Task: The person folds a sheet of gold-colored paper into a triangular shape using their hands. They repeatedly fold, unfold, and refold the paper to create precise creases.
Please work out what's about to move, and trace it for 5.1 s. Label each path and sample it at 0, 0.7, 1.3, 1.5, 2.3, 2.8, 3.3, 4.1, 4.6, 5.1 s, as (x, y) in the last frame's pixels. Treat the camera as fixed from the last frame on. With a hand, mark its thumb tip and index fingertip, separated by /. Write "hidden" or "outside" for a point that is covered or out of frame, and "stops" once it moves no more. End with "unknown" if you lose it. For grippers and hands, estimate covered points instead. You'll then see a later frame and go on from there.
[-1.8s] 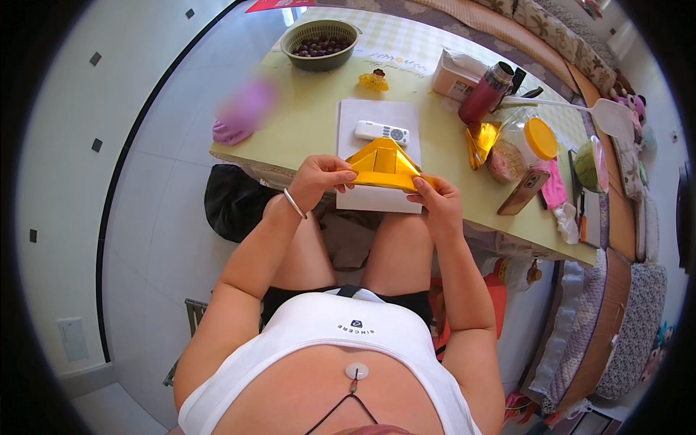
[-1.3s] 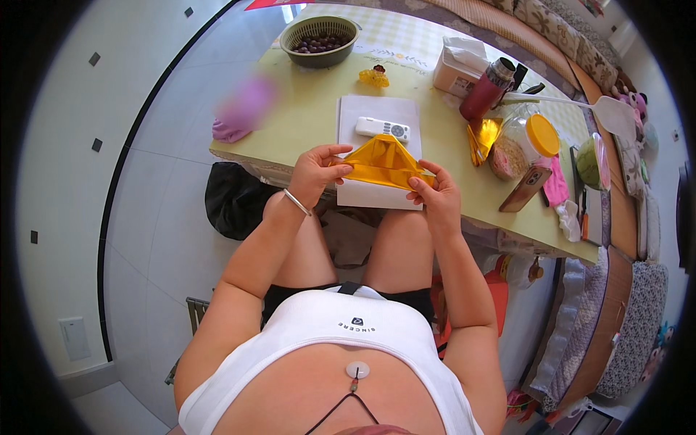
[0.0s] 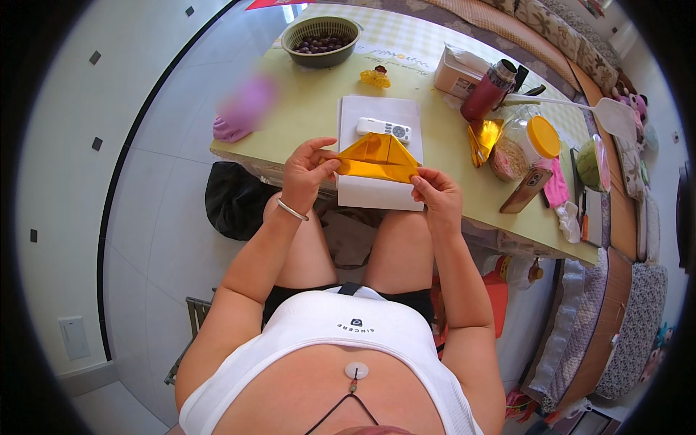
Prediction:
folded gold paper triangle: (377, 159) (379, 164) (378, 180) (381, 178) (387, 182) (381, 185) (428, 146) (484, 136) stops
left hand: (336, 162)/(334, 140) (338, 163)/(334, 155) (338, 177)/(339, 172) (341, 170)/(344, 166) (348, 174)/(349, 169) (342, 168)/(345, 161) (359, 153)/(347, 115) (339, 182)/(339, 162) (347, 166)/(346, 153) (351, 160)/(346, 153)
right hand: (416, 177)/(415, 171) (413, 183)/(417, 180) (417, 185)/(416, 181) (423, 178)/(421, 173) (428, 183)/(425, 175) (422, 184)/(423, 167) (441, 181)/(440, 177) (483, 156)/(485, 157) (482, 158)/(494, 153) (419, 170)/(422, 165)

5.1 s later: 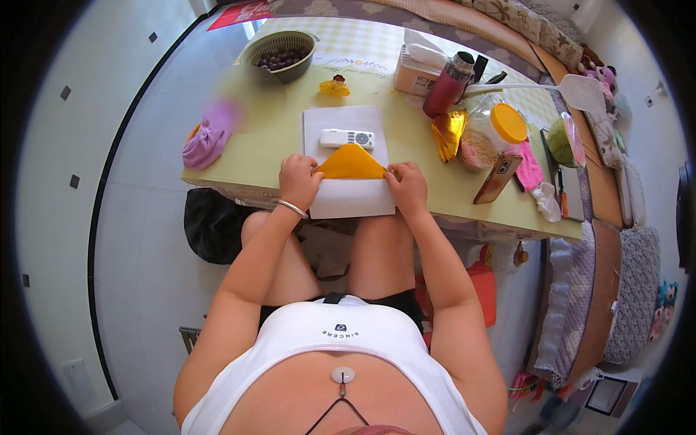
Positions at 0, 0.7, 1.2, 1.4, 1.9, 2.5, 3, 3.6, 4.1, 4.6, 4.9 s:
folded gold paper triangle: (351, 164) (370, 124) (449, 133) stops
gold foil sheet with white back: (349, 183) (349, 183) (349, 183) (349, 183) (349, 183) (349, 183) (349, 183) (342, 159) (334, 151) (345, 152) (348, 152)
white remote control: (347, 139) (347, 139) (347, 139) (347, 139) (347, 139) (347, 139) (347, 139) (347, 139) (342, 123) stops
left hand: (319, 173)/(314, 167) (342, 148)/(340, 142) (435, 146)/(430, 141) (438, 141)/(435, 140) (443, 138)/(438, 141) (389, 160)/(386, 153) (319, 214)/(332, 177) (310, 204)/(325, 191) (314, 189)/(317, 181) (315, 158)/(308, 162) (315, 158)/(306, 164)
right hand: (388, 174)/(390, 168) (431, 176)/(431, 178) (426, 179)/(429, 186) (425, 180)/(428, 187) (424, 181)/(428, 188) (424, 180)/(427, 186) (402, 213)/(390, 181) (385, 164)/(367, 151) (356, 129)/(352, 119) (388, 156)/(389, 163) (385, 160)/(389, 167)

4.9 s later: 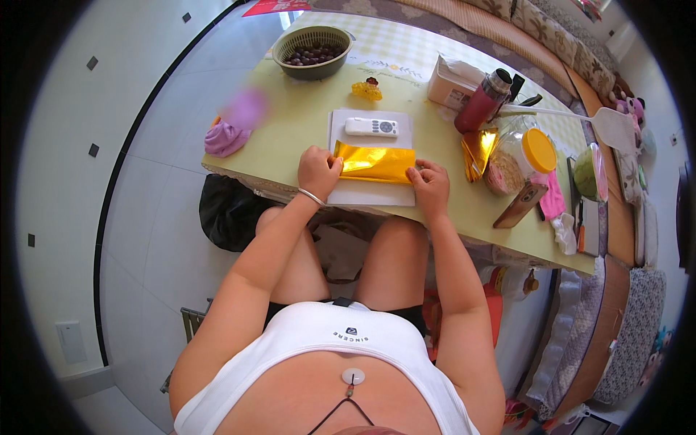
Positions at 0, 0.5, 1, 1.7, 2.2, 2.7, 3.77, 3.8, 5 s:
gold foil sheet with white back: (375, 163) (371, 164) (373, 166) (373, 166) (373, 166) (373, 166) (374, 167) (370, 171) (371, 178)
left hand: (339, 160)/(330, 165) (338, 163)/(328, 161) (349, 168)/(359, 160) (362, 178)/(370, 161) (355, 178)/(344, 144) (341, 162)/(340, 142) (335, 161)/(335, 154) (335, 161)/(336, 156) (337, 173)/(327, 173)
right hand: (410, 171)/(414, 178) (408, 173)/(414, 181) (408, 173)/(414, 180) (384, 180)/(388, 156) (383, 212)/(398, 176) (385, 201)/(398, 171) (407, 166)/(415, 154) (408, 166)/(415, 155) (406, 178)/(408, 184)

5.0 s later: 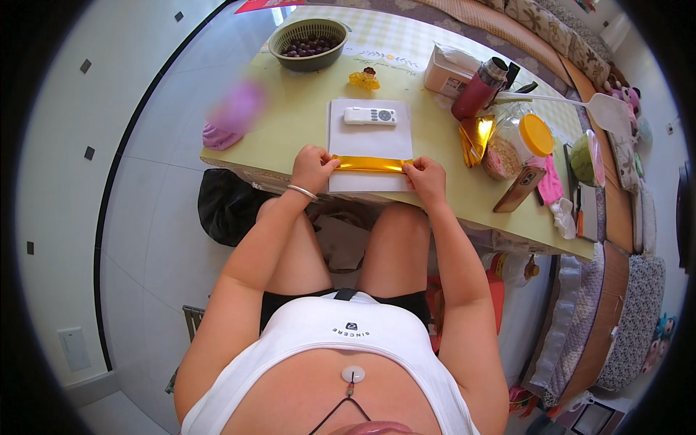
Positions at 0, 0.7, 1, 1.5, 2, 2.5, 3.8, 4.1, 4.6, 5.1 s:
left hand: (336, 162)/(327, 162) (343, 171)/(369, 165) (311, 180)/(337, 164) (365, 204)/(354, 158) (351, 182)/(339, 162) (376, 166)/(371, 166) (365, 211)/(371, 181) (336, 183)/(338, 181) (341, 171)/(338, 166) (347, 166)/(347, 146)
right hand: (405, 165)/(408, 171) (364, 194)/(373, 160) (375, 198)/(386, 162) (380, 196)/(387, 162) (402, 173)/(401, 164) (402, 166)/(399, 163) (379, 194)/(381, 189) (383, 208)/(383, 202) (395, 175)/(399, 173) (395, 166)/(401, 168)

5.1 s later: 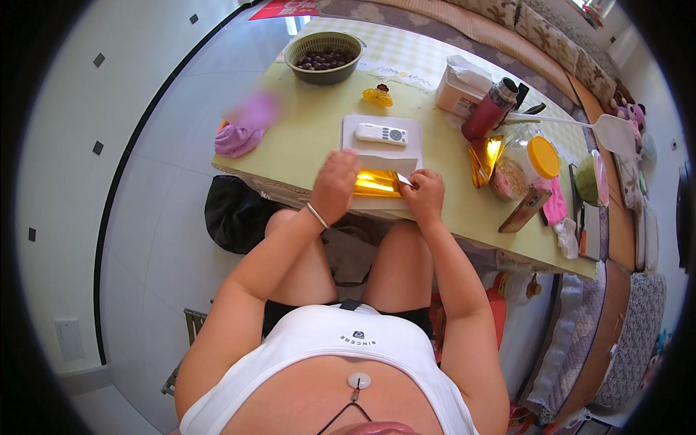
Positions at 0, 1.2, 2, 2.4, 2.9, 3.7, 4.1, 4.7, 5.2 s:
left hand: (359, 182)/(360, 162) (377, 233)/(379, 186) (362, 219)/(354, 175) (378, 222)/(364, 173) (370, 218)/(359, 175) (377, 204)/(383, 197) (392, 203)/(385, 196) (386, 183)/(376, 186) (383, 180)/(376, 185)
right hand: (405, 184)/(411, 185) (373, 213)/(385, 177) (378, 212)/(395, 176) (380, 216)/(395, 178) (384, 220)/(394, 179) (396, 212)/(398, 191) (405, 197)/(408, 191) (391, 206)/(397, 179) (381, 217)/(390, 182)

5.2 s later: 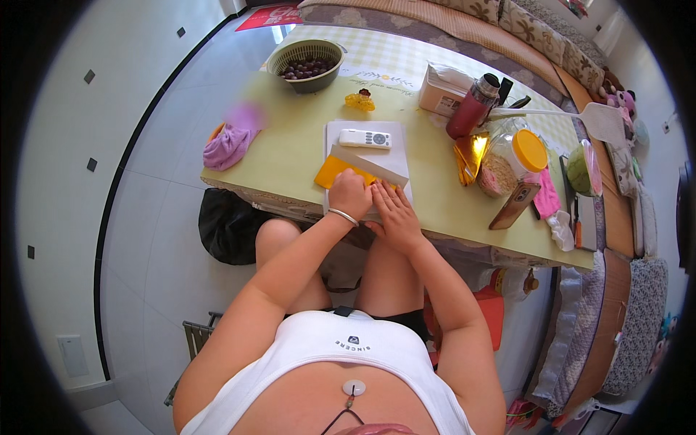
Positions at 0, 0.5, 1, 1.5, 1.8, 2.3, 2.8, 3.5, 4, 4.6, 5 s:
gold foil sheet with white back: (363, 174) (363, 173) (361, 177) (362, 178) (361, 178) (359, 186) (362, 183) (359, 185) (360, 185) (358, 186) (366, 189)
left hand: (369, 184)/(362, 190) (369, 185)/(359, 189) (350, 200)/(344, 198) (321, 190)/(331, 182) (326, 187)/(332, 179) (338, 207)/(339, 203) (339, 190)/(338, 183) (340, 189)/(335, 179) (335, 191)/(330, 179) (343, 203)/(343, 196) (356, 200)/(349, 192)
right hand: (369, 221)/(375, 186) (368, 223)/(376, 184) (372, 228)/(360, 196) (368, 236)/(361, 196) (364, 233)/(361, 196) (371, 198)/(374, 193) (360, 202)/(371, 197) (360, 202)/(366, 193) (358, 204)/(356, 184) (357, 204)/(356, 183) (380, 190)/(382, 185)

